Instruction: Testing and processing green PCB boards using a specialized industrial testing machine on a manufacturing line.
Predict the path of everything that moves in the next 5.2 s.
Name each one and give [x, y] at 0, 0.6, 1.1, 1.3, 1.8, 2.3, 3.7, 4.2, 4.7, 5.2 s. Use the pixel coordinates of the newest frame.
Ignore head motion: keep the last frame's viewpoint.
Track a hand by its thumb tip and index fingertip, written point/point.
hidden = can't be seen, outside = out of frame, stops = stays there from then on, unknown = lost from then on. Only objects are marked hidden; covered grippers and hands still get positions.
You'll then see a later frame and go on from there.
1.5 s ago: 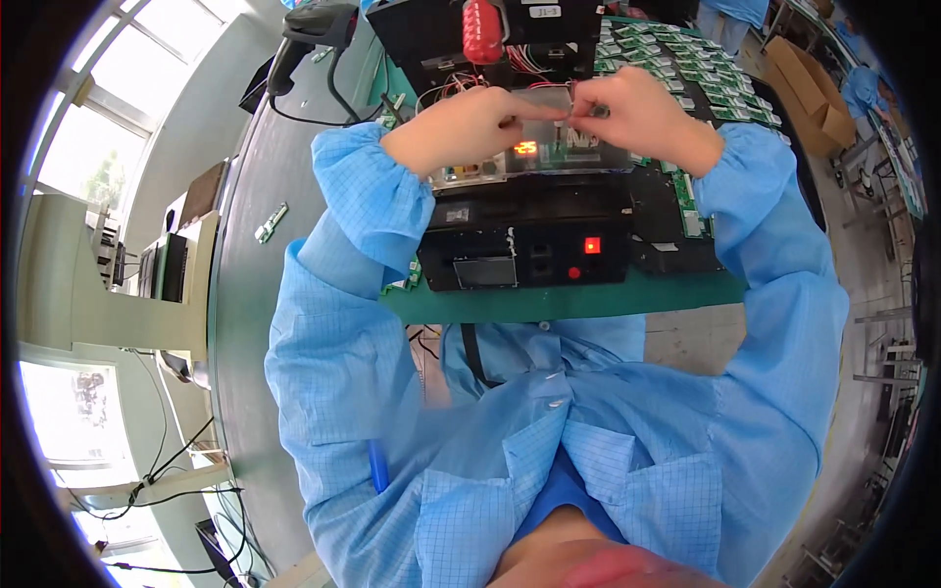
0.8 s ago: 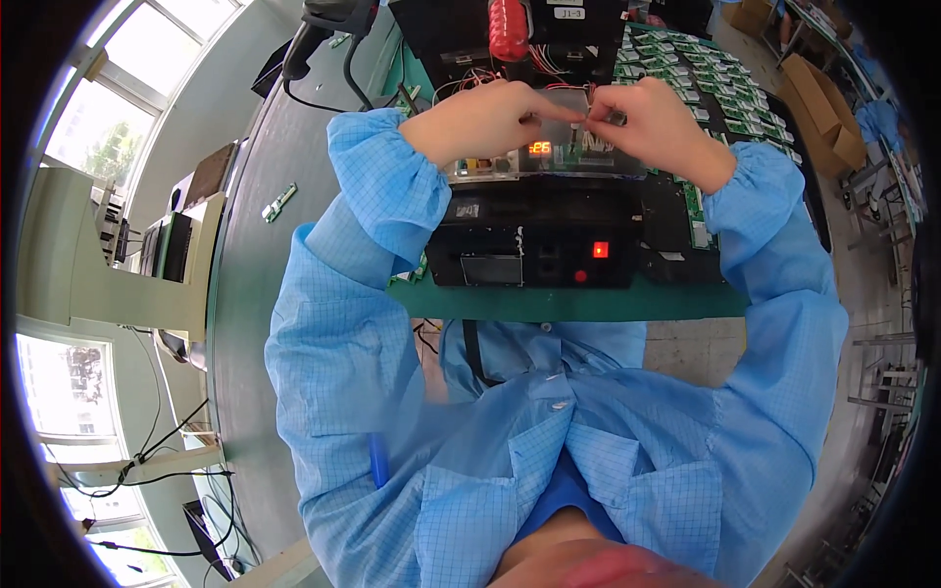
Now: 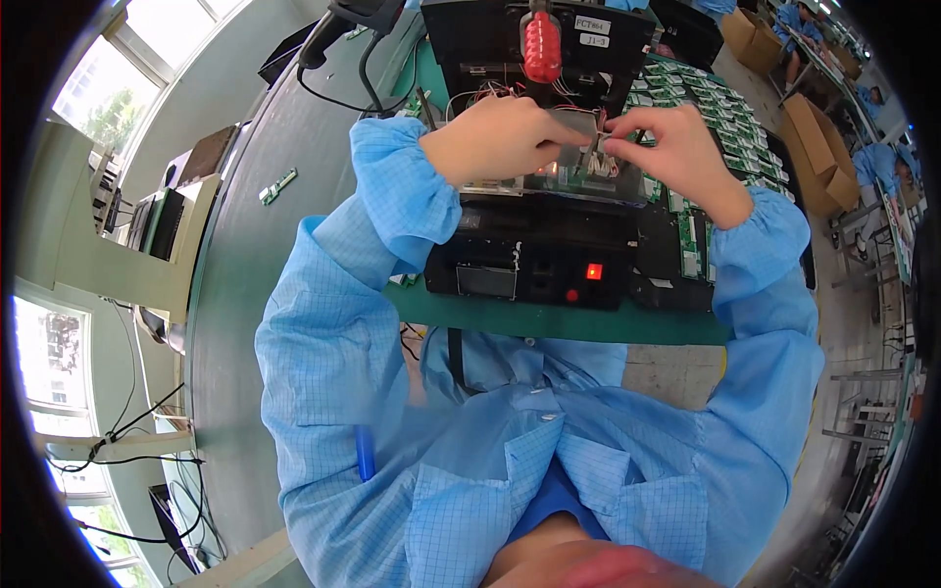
left hand: [549, 145]/[586, 138] [552, 141]/[583, 140] [564, 145]/[585, 142] [562, 144]/[586, 141] [564, 144]/[586, 139] [560, 142]/[592, 127] [576, 199]/[593, 125] [579, 204]/[594, 130] [577, 195]/[594, 119] [577, 197]/[594, 118]
right hand: [613, 146]/[616, 139] [606, 149]/[612, 145] [605, 147]/[612, 145] [605, 145]/[613, 143] [606, 146]/[613, 144] [611, 149]/[610, 136] [594, 187]/[604, 141] [586, 192]/[604, 138] stops

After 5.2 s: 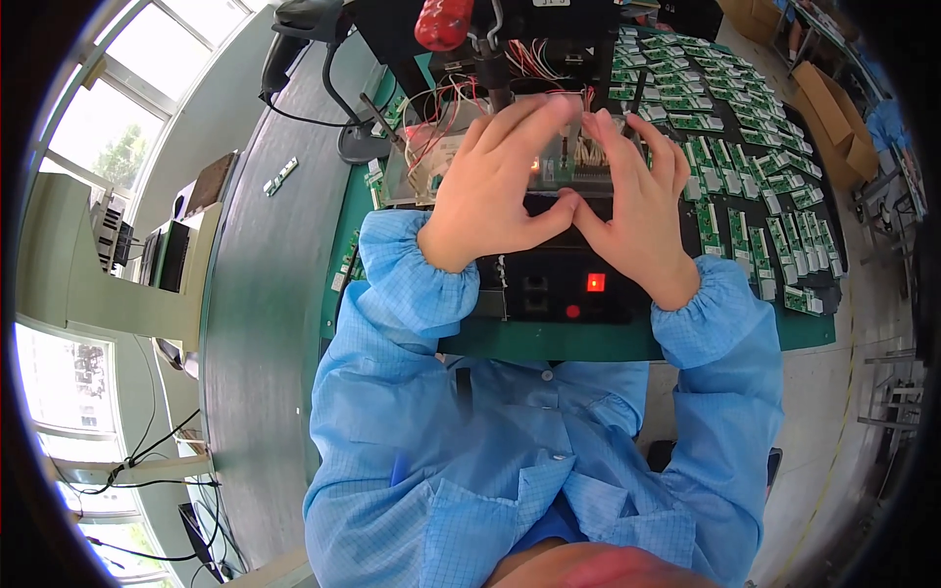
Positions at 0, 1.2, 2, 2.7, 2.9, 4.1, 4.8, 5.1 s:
left hand: [565, 195]/[566, 96] [562, 195]/[569, 102] [564, 191]/[567, 100] [566, 189]/[567, 106] [563, 188]/[559, 103] [578, 200]/[556, 109] [572, 196]/[553, 102] [571, 199]/[548, 108]
right hand: [578, 192]/[596, 111] [576, 197]/[587, 119] [577, 192]/[585, 120] [572, 181]/[586, 121] [570, 182]/[583, 118] [534, 180]/[566, 105] [528, 179]/[564, 97] [529, 188]/[565, 101]

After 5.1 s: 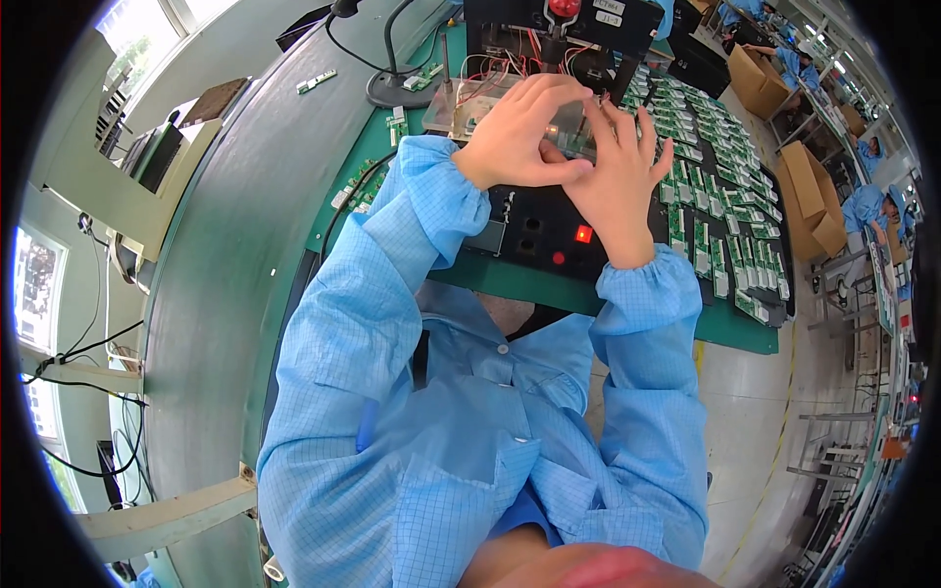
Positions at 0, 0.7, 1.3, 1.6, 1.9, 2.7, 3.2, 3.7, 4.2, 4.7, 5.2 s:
green circuit board: hidden hidden [556, 140] [516, 200] [298, 78] [416, 18] [282, 154] [283, 138] stops
green circuit board: [423, 76] [423, 76] [423, 76] [423, 76] [423, 76] [423, 76] [423, 76] [424, 77] [361, 74] [559, 153] [561, 136]
red-handled clamp lever: [565, 7] outside outside outside outside outside outside outside hidden hidden hidden
left hand: [580, 164]/[585, 89] [553, 215]/[559, 201] [571, 142]/[567, 127] [535, 195]/[541, 184] [377, 83]/[369, 83] [419, 18]/[428, 20] [283, 145]/[279, 139] [425, 90]/[411, 89] [341, 92]/[338, 93] [541, 158]/[532, 147] [558, 191]/[560, 153]
right hand: [546, 150]/[595, 91] [546, 20]/outside outside [719, 131]/[708, 117] [687, 281]/[684, 270] [675, 313]/[674, 303] [669, 296]/[666, 287] [672, 310]/[670, 301] [657, 301]/[655, 293] [568, 217]/[581, 171] [575, 184]/[585, 146]

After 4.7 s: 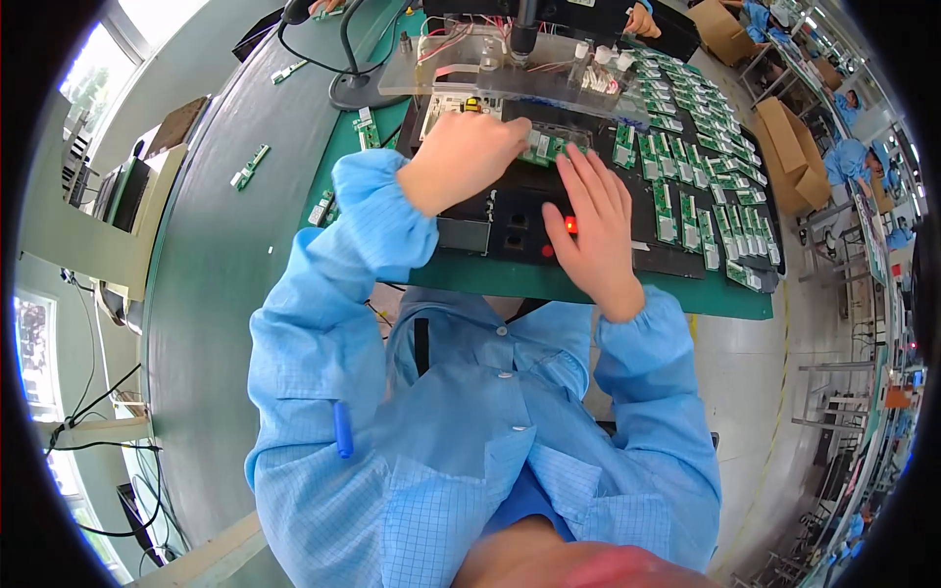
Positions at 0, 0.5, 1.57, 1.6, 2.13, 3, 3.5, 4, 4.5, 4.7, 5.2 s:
green circuit board: [541, 147] [540, 126] hidden hidden hidden hidden hidden hidden hidden hidden hidden
left hand: [521, 150]/[511, 139] [541, 182]/[540, 143] [535, 200]/[550, 178] [530, 193]/[545, 171] [532, 94]/[557, 77] [545, 103]/[548, 97] [542, 100]/[552, 89] [539, 95]/[554, 87] [540, 101]/[558, 95] [531, 95]/[561, 91] [532, 93]/[561, 89]
right hand: [555, 209]/[564, 162] [558, 173]/[566, 133] outside outside [589, 100]/[588, 87] [578, 99]/[592, 96] stops

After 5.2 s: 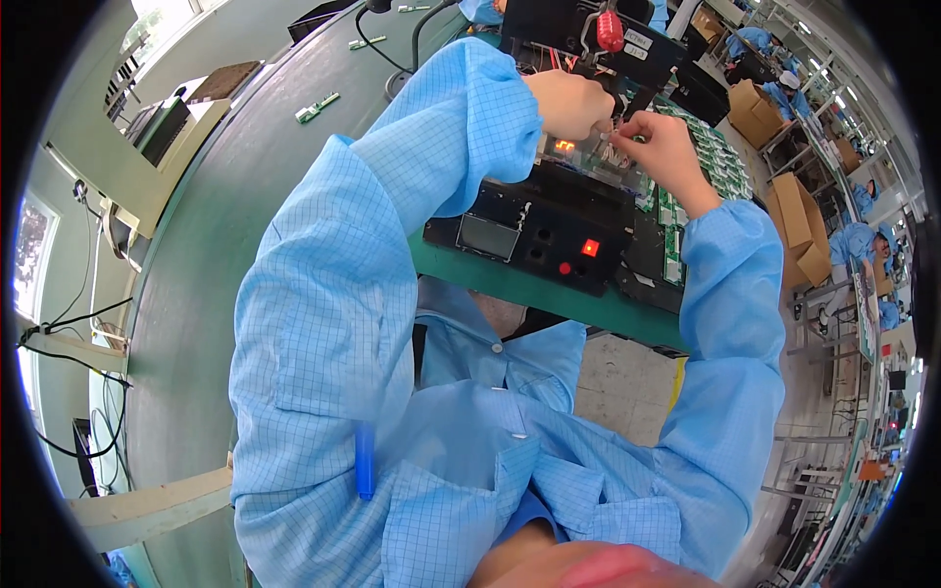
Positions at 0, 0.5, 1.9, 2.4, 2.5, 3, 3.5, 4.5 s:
left hand: [578, 122]/[603, 124] [588, 120]/[612, 124] [576, 114]/[609, 125] [573, 114]/[609, 128] [574, 112]/[611, 125] [576, 120]/[603, 120] [554, 128]/[583, 113] [601, 182]/[635, 120]
right hand: [616, 138]/[624, 135] [640, 148]/[643, 145] [618, 136]/[627, 133] [619, 137]/[628, 136] [620, 137]/[628, 135] [620, 138]/[629, 134] [622, 139]/[630, 132] [619, 146]/[625, 133]

